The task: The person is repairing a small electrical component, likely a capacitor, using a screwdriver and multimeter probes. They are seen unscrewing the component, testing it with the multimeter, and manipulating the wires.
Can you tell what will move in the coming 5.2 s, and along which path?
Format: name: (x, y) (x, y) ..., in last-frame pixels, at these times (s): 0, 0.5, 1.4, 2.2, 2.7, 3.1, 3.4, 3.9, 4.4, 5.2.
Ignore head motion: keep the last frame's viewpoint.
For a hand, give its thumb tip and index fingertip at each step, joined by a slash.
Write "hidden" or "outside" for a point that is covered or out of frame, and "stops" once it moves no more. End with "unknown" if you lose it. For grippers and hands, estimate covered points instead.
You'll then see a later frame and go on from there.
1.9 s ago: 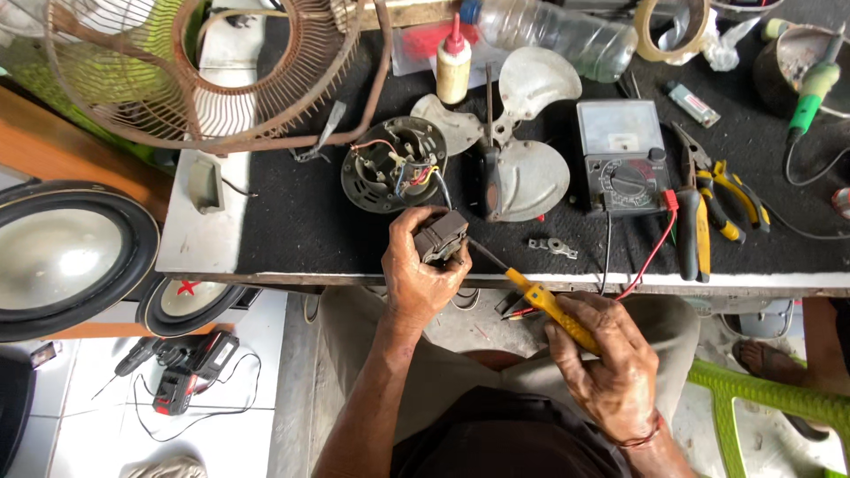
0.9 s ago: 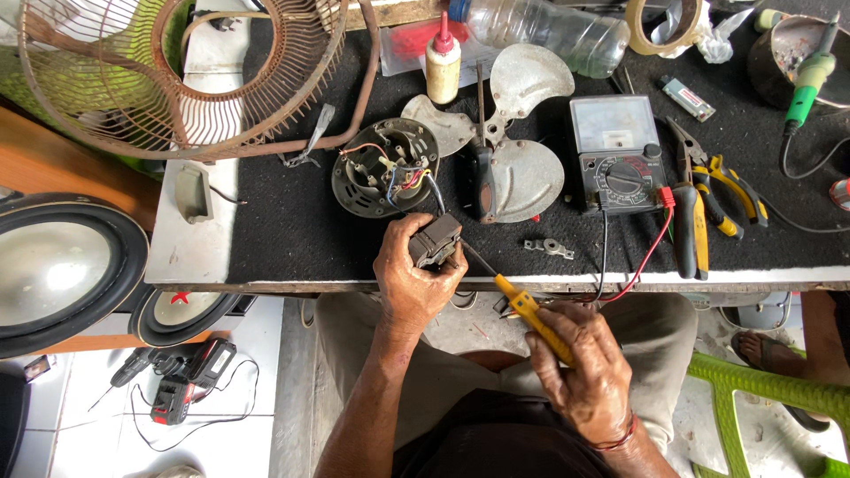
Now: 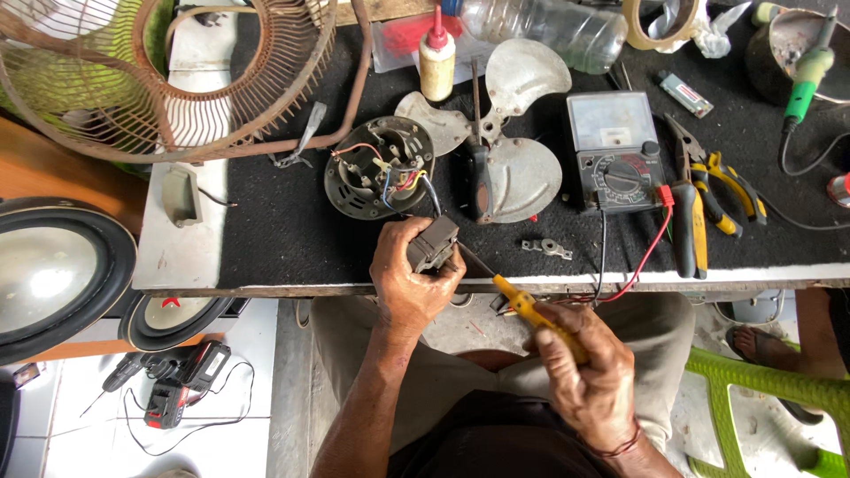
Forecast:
yellow-handled screwdriver: (525, 305) (523, 303) (512, 310) (516, 296) (514, 288) (523, 282) (527, 294) (565, 187) (561, 201) (569, 214)
dark blocky motor core: (432, 243) (432, 243) (431, 245) (436, 246) (436, 246) (437, 245) (437, 247) (391, 222) (390, 229) (395, 251)
round metal motor housing with wires: (380, 167) (380, 167) (380, 167) (380, 167) (380, 167) (380, 167) (380, 167) (361, 157) stops
left hand: (449, 240)/(429, 222) (448, 240)/(427, 222) (448, 243)/(427, 223) (450, 243)/(431, 227) (449, 244)/(431, 226) (453, 245)/(434, 227) (452, 246)/(434, 226) (411, 217)/(383, 197) (416, 233)/(382, 204) (408, 265)/(378, 239)
right hand: (543, 334)/(543, 306) (530, 333)/(536, 295) (527, 318)/(518, 321) (526, 312)/(510, 289) (516, 309)/(512, 269) (530, 293)/(507, 282) (532, 287)/(506, 289) (572, 232)/(563, 193) (548, 229)/(551, 206) (543, 252)/(546, 234)

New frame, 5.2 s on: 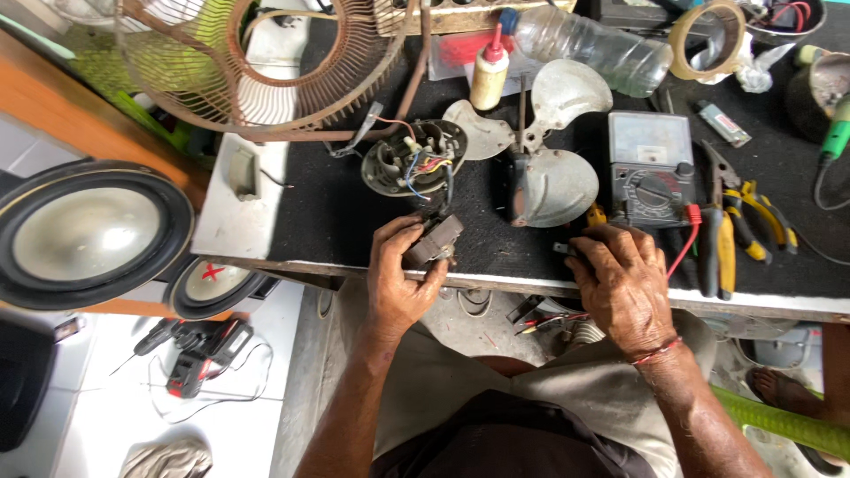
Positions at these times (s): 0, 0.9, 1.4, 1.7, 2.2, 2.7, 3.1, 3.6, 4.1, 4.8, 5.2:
dark blocky motor core: (434, 242) (430, 229) (428, 228) (428, 228) (431, 228) (433, 224) (391, 219) (418, 219) (422, 221) (440, 220) (441, 220)
small metal bearing bracket: (564, 248) (593, 241) (609, 256) (584, 249) (572, 252) (549, 214) (532, 185) hidden hidden hidden hidden
thin metal bolt: hidden hidden hidden hidden hidden hidden (444, 180) hidden hidden (448, 234) (448, 235)
left hand: (443, 256)/(420, 228) (442, 243)/(415, 215) (442, 242)/(413, 214) (442, 244)/(412, 214) (442, 243)/(414, 213) (442, 239)/(419, 204) (405, 236)/(367, 210) (430, 236)/(400, 205) (438, 235)/(404, 204) (454, 237)/(421, 213) (453, 237)/(426, 212)
right hand: (571, 259)/(575, 242) (578, 253)/(603, 244) (615, 247)/(600, 250) (592, 253)/(579, 241) (576, 256)/(564, 239) (553, 67)/(548, 58) (506, 175)/(498, 163) (459, 206)/(465, 195) (476, 220)/(478, 202) (460, 250)/(474, 236) (452, 253)/(467, 242)

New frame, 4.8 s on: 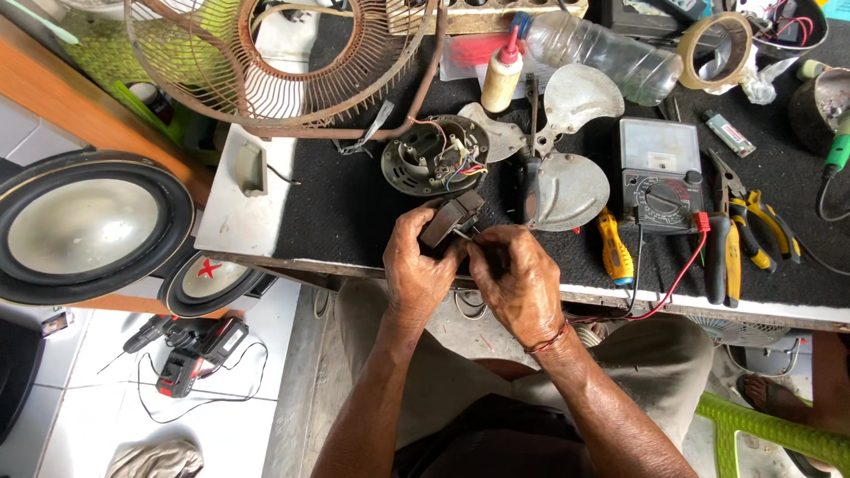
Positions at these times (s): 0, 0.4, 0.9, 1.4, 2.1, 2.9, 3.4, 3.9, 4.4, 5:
dark blocky motor core: (452, 220) (453, 220) (455, 220) (457, 219) (455, 222) (415, 217) (394, 214) (457, 218) (507, 225) (515, 233)
round metal motor housing with wires: (434, 155) (434, 155) (434, 155) (434, 155) (434, 155) (422, 153) (414, 150) (437, 152) (445, 152) (445, 152)
left hand: (465, 237)/(433, 213) (464, 237)/(438, 212) (460, 235)/(439, 214) (460, 238)/(439, 216) (461, 231)/(438, 213) (424, 230)/(385, 205) (399, 225)/(366, 204) (470, 226)/(440, 196) (518, 241)/(511, 201) (530, 241)/(510, 205)
right hand: (472, 251)/(488, 236) (464, 253)/(480, 243) (460, 241)/(472, 228) (467, 242)/(470, 233) (464, 236)/(467, 230) (498, 210)/(499, 192) (442, 179)/(440, 176) (491, 230)/(490, 218) (522, 238)/(528, 227) (540, 225)/(541, 217)

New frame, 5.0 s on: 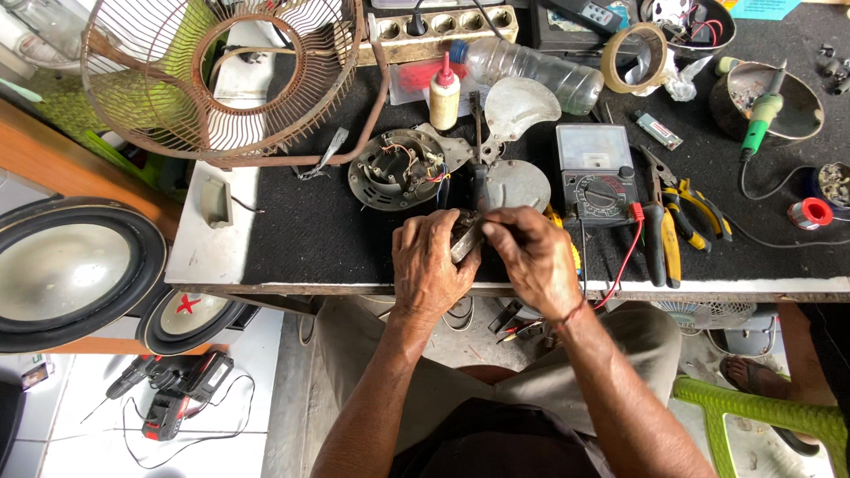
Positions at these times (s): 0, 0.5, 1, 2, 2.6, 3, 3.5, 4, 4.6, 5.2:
left hand: (482, 244)/(457, 212) (484, 245)/(453, 216) (485, 240)/(463, 213) (476, 237)/(457, 210) (478, 235)/(462, 209) (473, 237)/(463, 207) (469, 237)/(463, 207) stops
right hand: (487, 227)/(487, 221) (463, 216)/(464, 206) (472, 215)/(469, 211) (466, 214)/(460, 208) (488, 239)/(486, 228) (480, 237)/(484, 229) (477, 240)/(486, 232) stops

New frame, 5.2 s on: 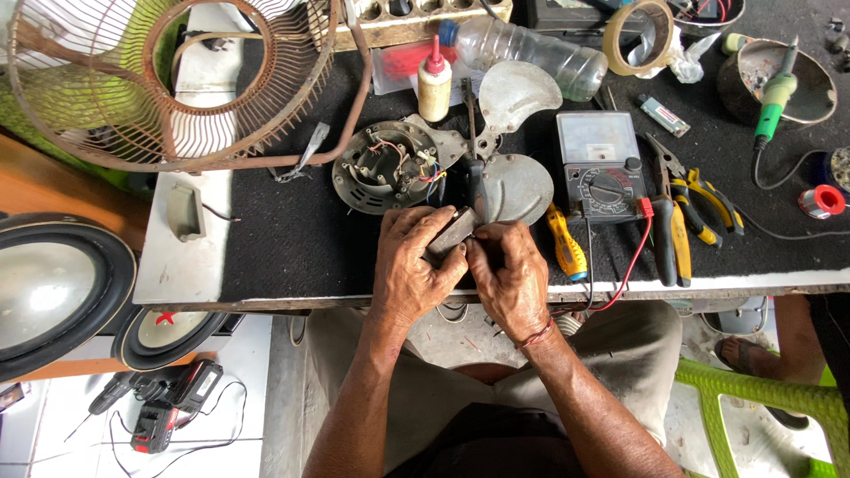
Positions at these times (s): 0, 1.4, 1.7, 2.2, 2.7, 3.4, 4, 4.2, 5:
left hand: (462, 244)/(455, 209) (462, 244)/(454, 208) (462, 243)/(454, 207) (450, 202)/(455, 200) (456, 202)/(454, 198) (451, 217)/(461, 207) (454, 217)/(467, 208) (451, 215)/(466, 209) (458, 218)/(469, 210)

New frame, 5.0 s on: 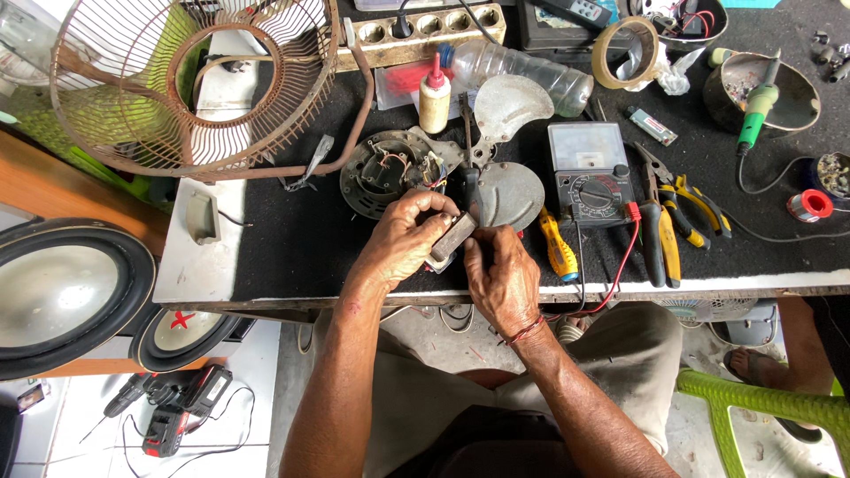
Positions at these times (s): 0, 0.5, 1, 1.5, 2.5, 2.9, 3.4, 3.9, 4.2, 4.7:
yellow-handled screwdriver: (552, 239) (552, 239) (552, 239) (552, 239) (572, 287) (528, 316) (534, 355) (541, 341) (545, 345) (546, 364)
dark blocky motor core: (452, 238) (452, 240) (451, 240) (453, 242) (436, 243) (433, 250) stops
left hand: (454, 222)/(464, 215) (455, 221)/(459, 215) (456, 225)/(463, 217) (470, 283)/(452, 209) (450, 255)/(427, 219) (488, 292)/(497, 264) (463, 317)/(489, 291) (468, 328)/(491, 308) (474, 333)/(494, 314) (484, 357)/(488, 353)
right hand: (470, 243)/(478, 238) (470, 246)/(479, 238) (471, 243)/(479, 239) (476, 244)/(481, 239) (611, 298)/(592, 279) (552, 340)/(538, 325) (550, 383)/(547, 352) (558, 364)/(559, 337) (563, 370)/(561, 339) (567, 385)/(559, 358)

